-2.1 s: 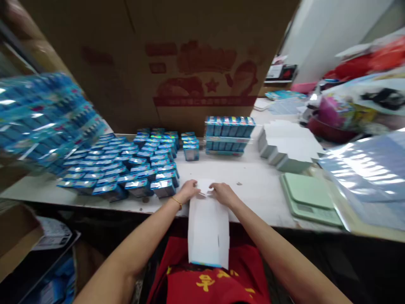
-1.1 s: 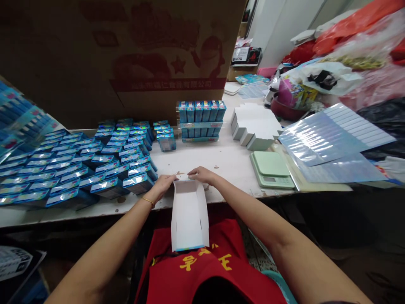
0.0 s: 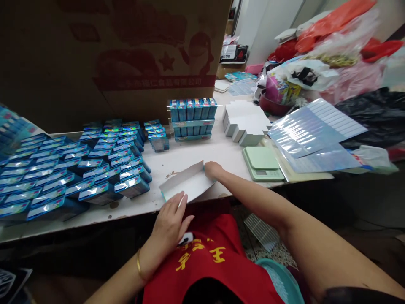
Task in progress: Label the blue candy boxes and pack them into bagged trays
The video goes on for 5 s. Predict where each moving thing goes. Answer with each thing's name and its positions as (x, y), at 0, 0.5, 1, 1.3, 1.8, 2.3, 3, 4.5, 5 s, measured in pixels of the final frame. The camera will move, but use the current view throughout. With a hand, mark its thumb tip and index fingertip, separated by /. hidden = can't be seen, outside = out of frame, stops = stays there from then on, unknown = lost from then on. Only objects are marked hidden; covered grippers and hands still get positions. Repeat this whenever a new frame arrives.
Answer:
white and blue cardboard tray: (187, 183) (187, 181) (190, 184) (189, 187) (189, 188) (188, 189) (190, 173) (190, 189) (190, 189)
bunch of four blue candy boxes: (156, 136) (156, 136) (156, 136) (156, 136) (156, 136) (156, 136) (156, 136) (162, 139) (191, 164)
left hand: (190, 217)/(190, 200) (179, 197)/(183, 195) (177, 178)/(176, 171) (181, 181)/(182, 175) (177, 182)/(180, 174) (179, 184)/(179, 179) (176, 161)/(179, 158) (151, 126)/(155, 125) (182, 150)/(182, 147)
right hand: (208, 174)/(206, 171) (201, 193)/(200, 192) (202, 171)/(198, 169) (201, 177)/(196, 173) (198, 175)/(189, 173) (200, 179)/(197, 176) (217, 165)/(211, 164) unknown

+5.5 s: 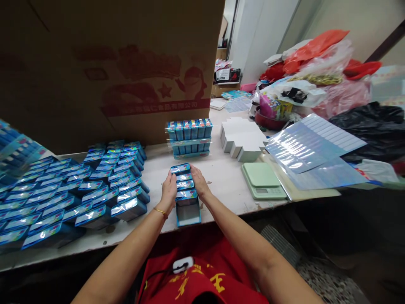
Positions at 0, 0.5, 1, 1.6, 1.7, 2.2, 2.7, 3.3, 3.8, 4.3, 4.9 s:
white and blue cardboard tray: (188, 209) (188, 209) (188, 209) (188, 209) (188, 209) (188, 209) (188, 209) (188, 219) (185, 210) (191, 204) hidden
pair of blue candy boxes: (130, 205) (130, 205) (130, 205) (130, 205) (130, 205) (134, 208) (190, 222) (188, 208) (183, 208) (184, 208) (189, 212)
clear plastic bag: hidden hidden hidden hidden hidden hidden hidden hidden hidden (295, 180) (219, 197)
left hand: (175, 174)/(174, 169) (176, 170)/(180, 172) (153, 207)/(157, 201) (112, 230)/(110, 221) (115, 227)/(110, 217) (128, 225)/(118, 206) (182, 232)/(170, 215) (183, 226)/(175, 206) (167, 195)/(166, 188) (181, 197)/(179, 192) (211, 195)/(211, 197)

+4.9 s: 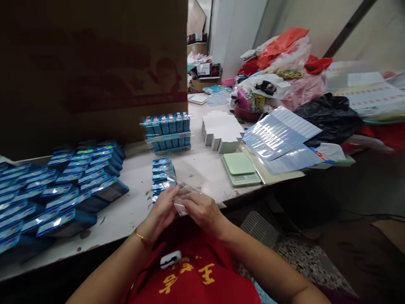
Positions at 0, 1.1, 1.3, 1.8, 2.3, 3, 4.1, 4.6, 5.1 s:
bunch of four blue candy boxes: (163, 174) (163, 174) (163, 174) (163, 174) (163, 174) (163, 174) (163, 174) (163, 174) (154, 204)
pair of blue candy boxes: (158, 198) (158, 198) (158, 198) (158, 198) (158, 198) (158, 198) (158, 198) (158, 198) (118, 211)
clear plastic bag: (193, 187) (154, 190) (159, 185) (157, 188) (163, 196) (145, 211) (133, 86) (156, 148) (152, 177)
left hand: (184, 187)/(186, 188) (150, 195)/(151, 185) (156, 192)/(157, 183) unknown
right hand: (182, 212)/(182, 207) (267, 156)/(281, 151) (212, 190)/(215, 170) (170, 201)/(169, 202) (160, 211)/(161, 213) (180, 203)/(178, 190) (166, 136)/(168, 137) (173, 162)/(171, 164) (169, 186)/(171, 178)

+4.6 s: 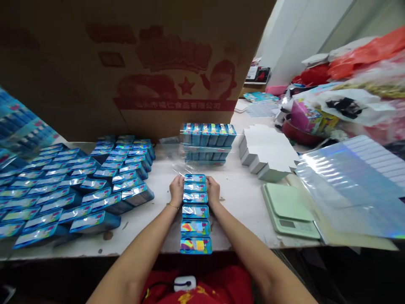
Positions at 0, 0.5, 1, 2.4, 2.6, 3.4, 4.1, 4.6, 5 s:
bunch of four blue candy boxes: (195, 195) (182, 229) (184, 227) (184, 227) (183, 225) (182, 226) (185, 234) (190, 221) (176, 218)
pair of blue candy boxes: (196, 236) (182, 298) (183, 292) (182, 289) (182, 288) (183, 288) (184, 300) (177, 273) (141, 250)
clear plastic bag: (190, 159) (182, 191) (187, 181) (183, 184) (182, 184) (179, 188) (186, 231) (184, 239) (164, 231)
right hand: (206, 180)/(203, 180) (199, 208)/(201, 197) (203, 202)/(200, 203) (202, 213)/(200, 213) (199, 214)/(200, 202) (203, 212)/(201, 214) (211, 283)/(212, 288) outside (176, 245)/(174, 241)

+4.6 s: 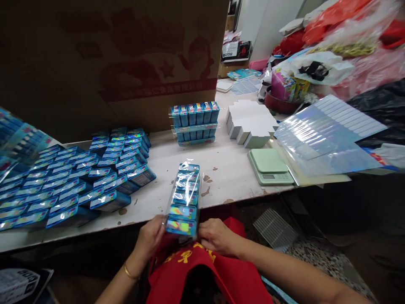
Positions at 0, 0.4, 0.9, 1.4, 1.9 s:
white and blue cardboard tray: hidden (170, 201) (171, 200) (175, 170) (191, 100)
bunch of four blue candy boxes: (187, 184) (174, 181) (174, 181) (186, 151) (200, 87)
pair of blue candy boxes: (182, 220) (151, 206) (148, 206) (149, 156) (171, 87)
clear plastic bag: (185, 198) (166, 191) (167, 190) (173, 155) (190, 86)
left hand: (164, 225)/(168, 223) (125, 209)/(129, 207) (139, 208)/(144, 211) (141, 139)/(140, 146) (159, 69)/(160, 74)
right hand: (201, 239)/(200, 241) (178, 198)/(176, 198) (190, 167)/(195, 168) (204, 132)/(208, 136) (219, 67)/(223, 67)

